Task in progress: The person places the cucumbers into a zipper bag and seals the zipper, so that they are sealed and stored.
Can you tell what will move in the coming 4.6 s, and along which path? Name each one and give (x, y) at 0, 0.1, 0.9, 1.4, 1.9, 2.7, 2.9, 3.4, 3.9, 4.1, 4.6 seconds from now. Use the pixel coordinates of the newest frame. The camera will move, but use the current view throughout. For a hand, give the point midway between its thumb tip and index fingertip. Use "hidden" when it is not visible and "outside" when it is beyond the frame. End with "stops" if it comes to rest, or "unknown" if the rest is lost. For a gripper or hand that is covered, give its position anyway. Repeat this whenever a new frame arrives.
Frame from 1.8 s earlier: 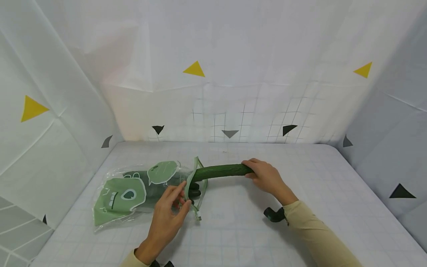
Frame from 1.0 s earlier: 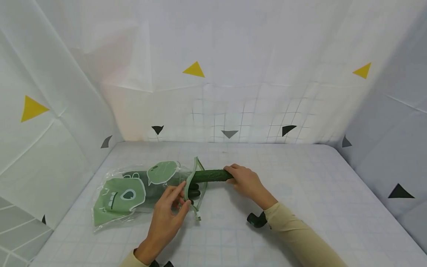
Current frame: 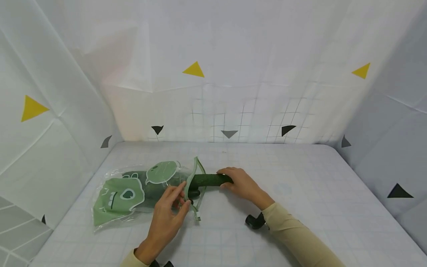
green cucumber: (199, 180) (200, 182) (200, 179) (194, 176) (186, 178) (179, 180) (175, 180) (168, 180) (166, 181) (167, 182) (166, 187)
right hand: (223, 180) (225, 182) (239, 180) (229, 171) (220, 171) (213, 170) (210, 168) (204, 168) (203, 169) (207, 168) (207, 164)

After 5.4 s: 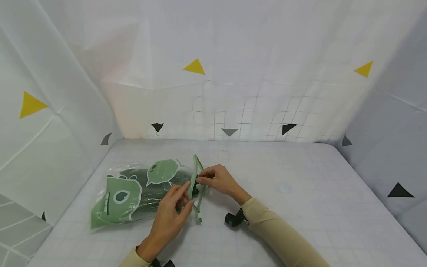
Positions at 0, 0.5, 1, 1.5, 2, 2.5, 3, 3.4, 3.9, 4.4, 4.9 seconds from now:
left hand: (197, 192) (197, 192) (200, 197) (203, 209) (201, 224) (188, 222) (188, 209) (186, 214) (195, 208) (198, 212) (200, 216)
right hand: (202, 179) (201, 178) (201, 160) (201, 162) (201, 163) (202, 163) (201, 167) (201, 174) (200, 171) (209, 171) (207, 216)

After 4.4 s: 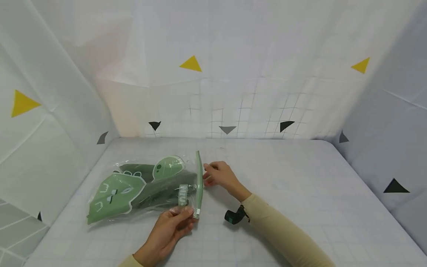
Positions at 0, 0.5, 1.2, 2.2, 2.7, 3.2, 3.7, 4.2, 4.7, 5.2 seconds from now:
right hand: (207, 169) (205, 214) (202, 213) (203, 197) (203, 191) (203, 186) (203, 183) (203, 179) (204, 175) (203, 171)

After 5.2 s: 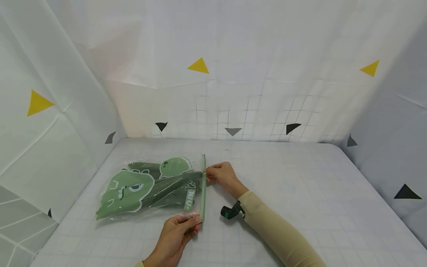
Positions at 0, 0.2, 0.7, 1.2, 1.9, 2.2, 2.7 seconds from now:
right hand: (209, 171) (209, 170) (210, 167) (210, 164) (209, 160) (210, 159) unknown

